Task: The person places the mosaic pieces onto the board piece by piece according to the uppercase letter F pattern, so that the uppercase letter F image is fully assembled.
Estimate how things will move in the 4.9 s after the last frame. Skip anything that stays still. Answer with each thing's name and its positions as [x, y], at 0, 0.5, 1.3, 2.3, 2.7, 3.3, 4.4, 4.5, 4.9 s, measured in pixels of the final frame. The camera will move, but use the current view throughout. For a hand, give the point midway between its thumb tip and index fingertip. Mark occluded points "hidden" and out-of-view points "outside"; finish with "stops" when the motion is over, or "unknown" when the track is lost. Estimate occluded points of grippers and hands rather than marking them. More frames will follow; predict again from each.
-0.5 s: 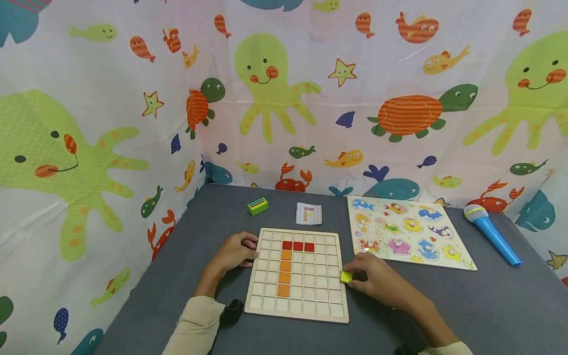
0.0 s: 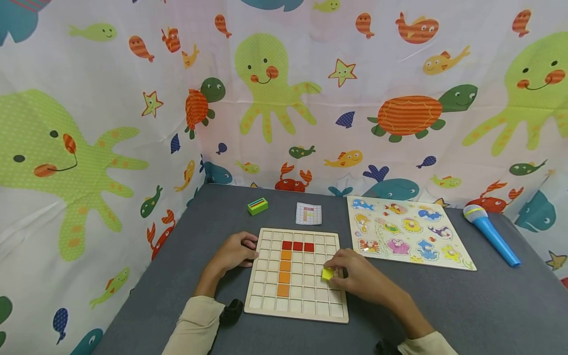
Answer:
yellow square mosaic tile: [328, 274] [313, 272] [300, 269] stops
right hand: [326, 274] [312, 273] [301, 269] [299, 265] [299, 266] [313, 267] [362, 275] [365, 277] [379, 287]

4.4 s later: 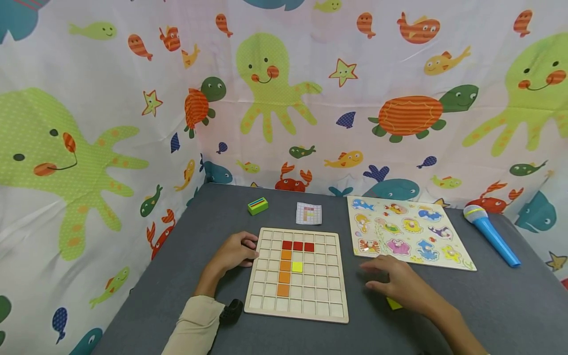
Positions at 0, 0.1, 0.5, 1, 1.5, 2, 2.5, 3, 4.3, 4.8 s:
yellow square mosaic tile: [394, 304] [394, 304] [394, 304] [394, 304] [397, 305] [390, 300] [372, 290] [352, 283] [312, 268] [309, 267]
right hand: [362, 276] [365, 278] [379, 287] [389, 297] [394, 302] [386, 300] [368, 290] [349, 281] [313, 268] [310, 266]

